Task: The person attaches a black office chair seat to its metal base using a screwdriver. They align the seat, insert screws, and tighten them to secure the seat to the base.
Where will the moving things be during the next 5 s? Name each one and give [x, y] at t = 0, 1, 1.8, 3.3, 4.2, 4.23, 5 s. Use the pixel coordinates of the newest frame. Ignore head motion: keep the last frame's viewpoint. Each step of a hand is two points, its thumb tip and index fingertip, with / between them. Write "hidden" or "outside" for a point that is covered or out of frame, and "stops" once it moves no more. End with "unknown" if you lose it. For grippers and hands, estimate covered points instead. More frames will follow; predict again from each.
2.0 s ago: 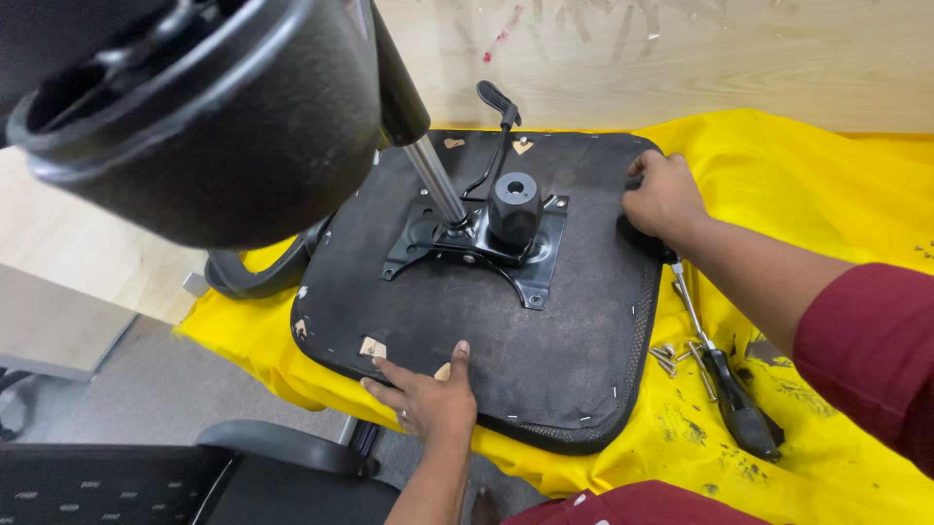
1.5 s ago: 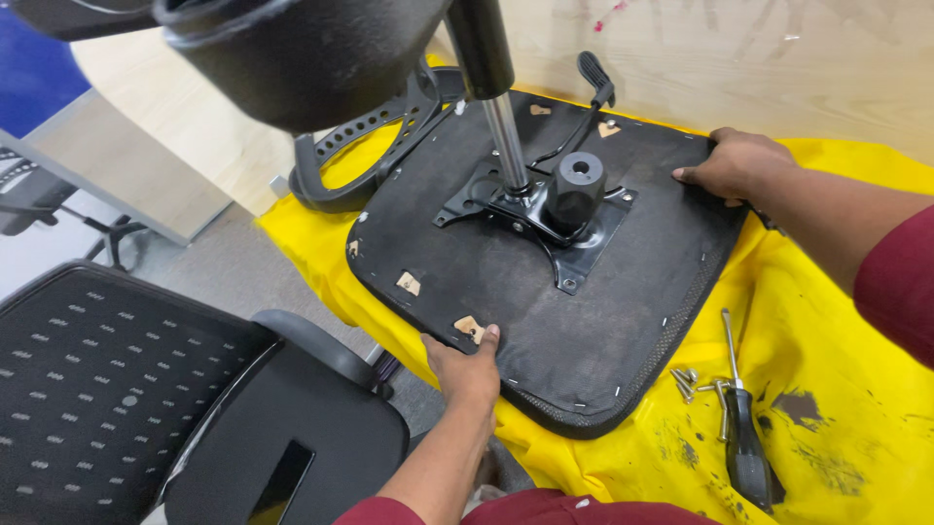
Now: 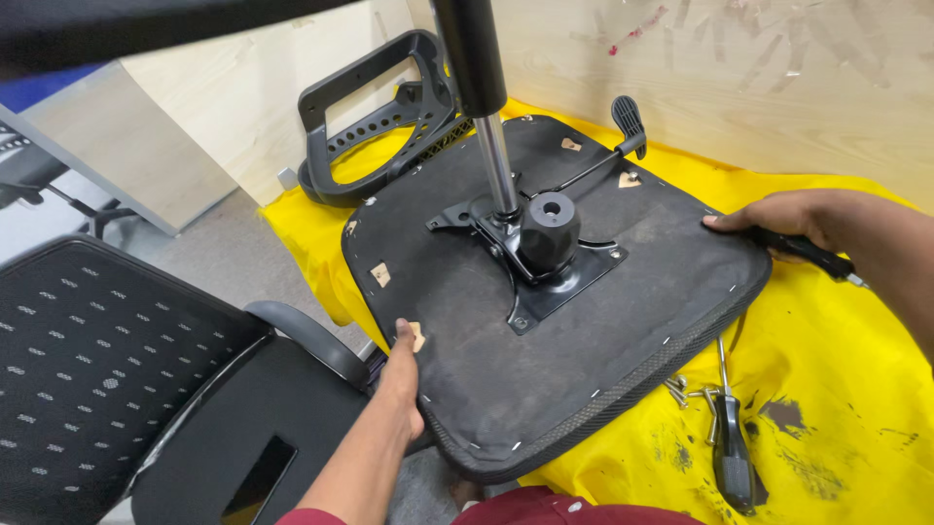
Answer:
black office chair seat with attached base: [543, 284] [545, 294] [540, 296] [503, 277] [505, 264] [503, 264] [516, 255]
black-handled Phillips screwdriver: [835, 267] [823, 345] [794, 344] [686, 483] [756, 455] [765, 453] [774, 408]
left hand: [403, 319]/[438, 343] [405, 322]/[427, 348] [396, 323]/[391, 349] [398, 216]/[386, 238] [429, 258]/[401, 230] [431, 257]/[404, 231] [459, 317]/[390, 297]
right hand: [710, 226]/[728, 248] [712, 258]/[713, 293] [676, 248]/[702, 286] [642, 358]/[692, 401] [700, 309]/[715, 342] [709, 307]/[726, 338] [727, 324]/[744, 306]

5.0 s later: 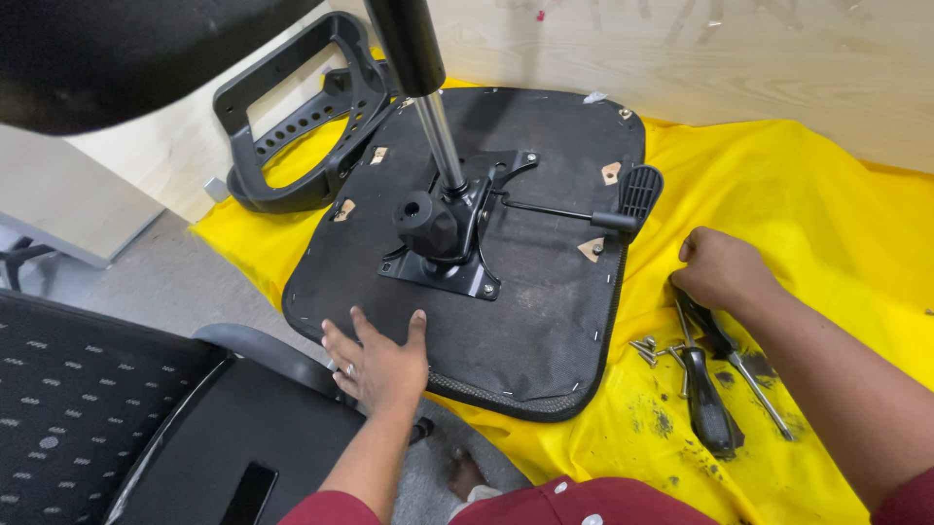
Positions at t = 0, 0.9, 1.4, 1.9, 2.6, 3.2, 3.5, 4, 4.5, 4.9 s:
black office chair seat with attached base: [470, 245] [482, 253] [479, 270] [474, 276] [487, 256] [469, 251] [475, 239] [484, 232] [481, 236] [467, 231]
black-handled Phillips screwdriver: [727, 351] [709, 362] stops
left hand: [423, 317]/[348, 309] [393, 339]/[395, 354] [360, 331]/[379, 355] [362, 339]/[362, 350] [328, 251]/[329, 250] [345, 180]/[349, 185] [375, 161]/[368, 174] [395, 153]/[382, 161] [386, 163]/[374, 139] [419, 195]/[427, 168]
right hand: [677, 278]/[690, 258] [595, 120]/[605, 135] [610, 142]/[615, 147] [604, 153]/[598, 162] [709, 230]/[702, 226] [661, 314]/[672, 311] [643, 332]/[659, 327] [639, 336]/[641, 345] [648, 339]/[659, 348] [616, 329]/[620, 340]

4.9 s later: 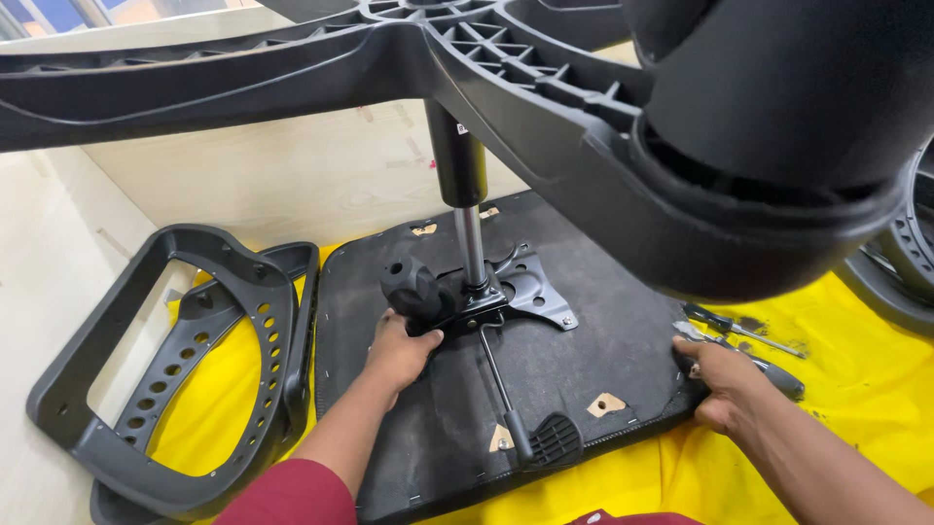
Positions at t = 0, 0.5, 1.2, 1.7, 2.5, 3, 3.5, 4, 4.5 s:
black-handled Phillips screwdriver: [730, 325] [730, 325] [730, 325] [720, 332] [713, 319] [638, 368] [597, 346] [530, 368] [519, 393]
left hand: [439, 333]/[415, 311] [459, 354]/[415, 320] [462, 422]/[430, 379] [475, 450]/[483, 434] [488, 508]/[452, 479] [513, 469]/[505, 451] [537, 461]/[525, 452] [492, 484]/[455, 478] [485, 455]/[480, 428]
right hand: [676, 335]/[670, 348] [677, 348]/[681, 356] [734, 371]/[732, 348] [731, 353]/[733, 328] [716, 326]/[721, 330] [644, 346]/[626, 361] [606, 327]/[594, 320] [532, 349]/[526, 321] [511, 391]/[512, 353]

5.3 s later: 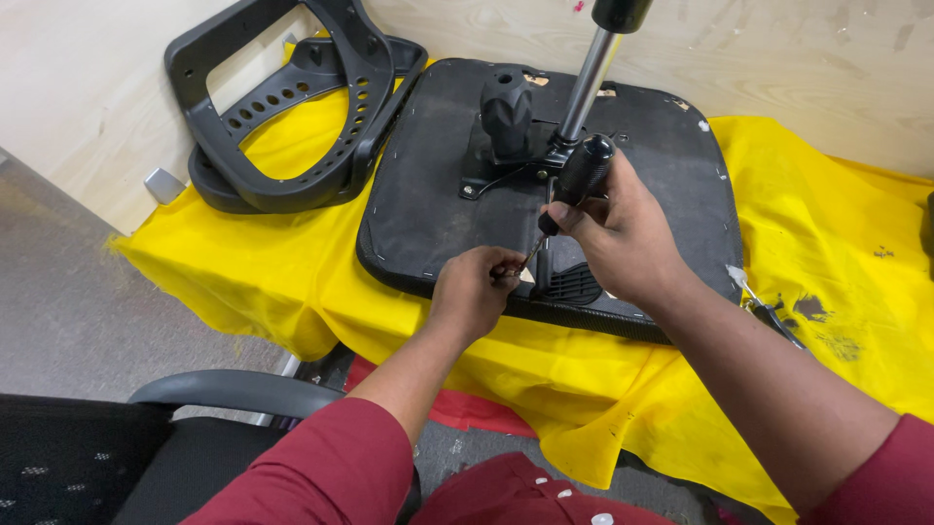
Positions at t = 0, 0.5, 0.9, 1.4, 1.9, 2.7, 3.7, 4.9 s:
right hand: [554, 209]/[569, 177] [553, 221]/[562, 149] [552, 218]/[559, 152] [548, 222]/[571, 176] [543, 216]/[564, 176] [546, 214]/[561, 171] [545, 209]/[558, 160] [555, 182]/[595, 143]

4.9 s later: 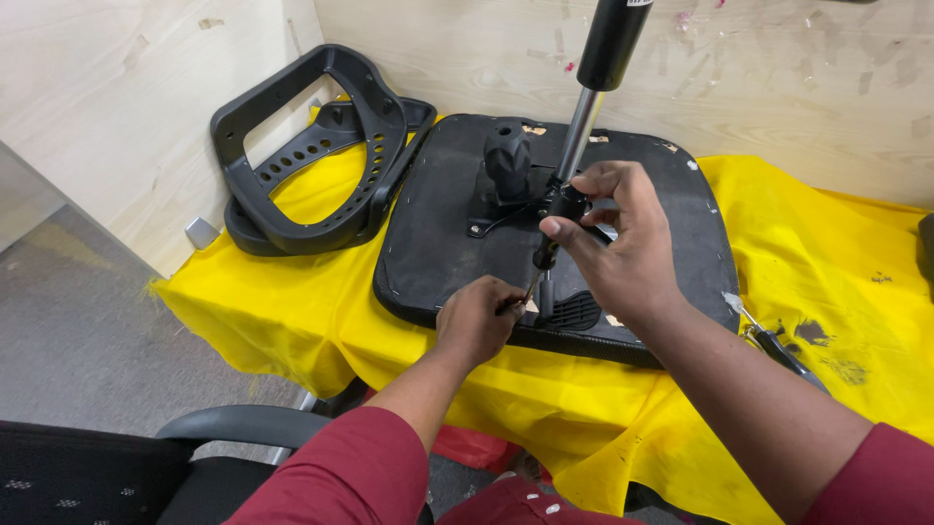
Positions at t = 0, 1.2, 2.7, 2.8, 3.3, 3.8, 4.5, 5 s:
left hand: [521, 306]/[522, 300] [524, 319]/[522, 300] [522, 320]/[522, 299] [522, 322]/[521, 302] [528, 331]/[521, 297] stops
right hand: [551, 224]/[584, 190] [567, 219]/[575, 187] [579, 216]/[577, 187] [554, 217]/[580, 184] [548, 229]/[580, 199] [552, 218]/[579, 192] [567, 213]/[571, 180] [565, 214]/[574, 182]

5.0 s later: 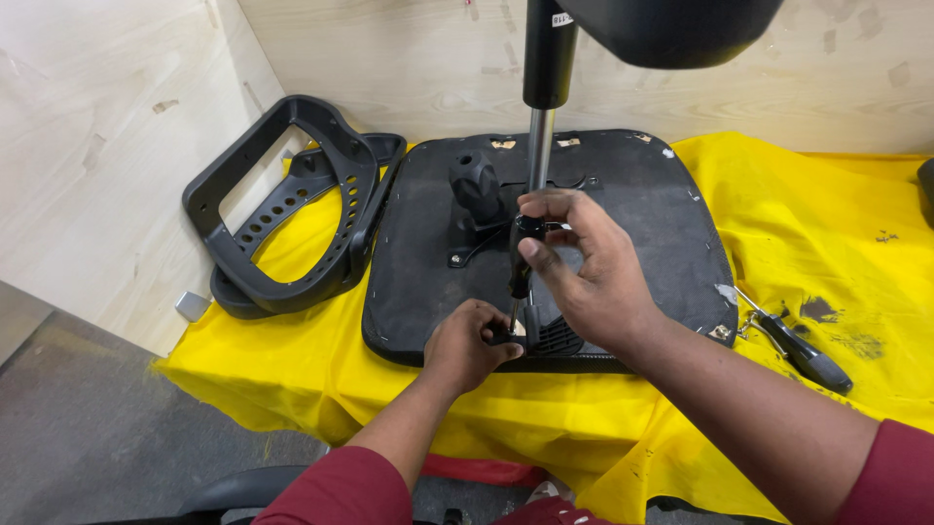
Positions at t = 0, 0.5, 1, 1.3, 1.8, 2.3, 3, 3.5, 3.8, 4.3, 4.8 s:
black-handled Phillips screwdriver: [521, 277] [520, 279] [518, 282] [520, 281] [526, 279] [544, 272] [535, 264] [535, 263] [532, 267] [520, 258] [523, 252]
left hand: [520, 355]/[508, 333] [520, 356]/[508, 334] [522, 354]/[508, 333] [522, 353]/[509, 330] [523, 358]/[509, 334] [520, 356]/[513, 327] [515, 360]/[504, 337] [518, 345]/[511, 328] [516, 342]/[500, 334] stops
right hand: [527, 244]/[531, 212] [521, 252]/[530, 216] [516, 261]/[530, 221] [530, 249]/[524, 218] [525, 252]/[521, 219] [532, 250]/[541, 221] [542, 240]/[534, 208] [552, 245]/[539, 213] [532, 254]/[533, 224] [502, 289]/[514, 227] [515, 272]/[525, 222]

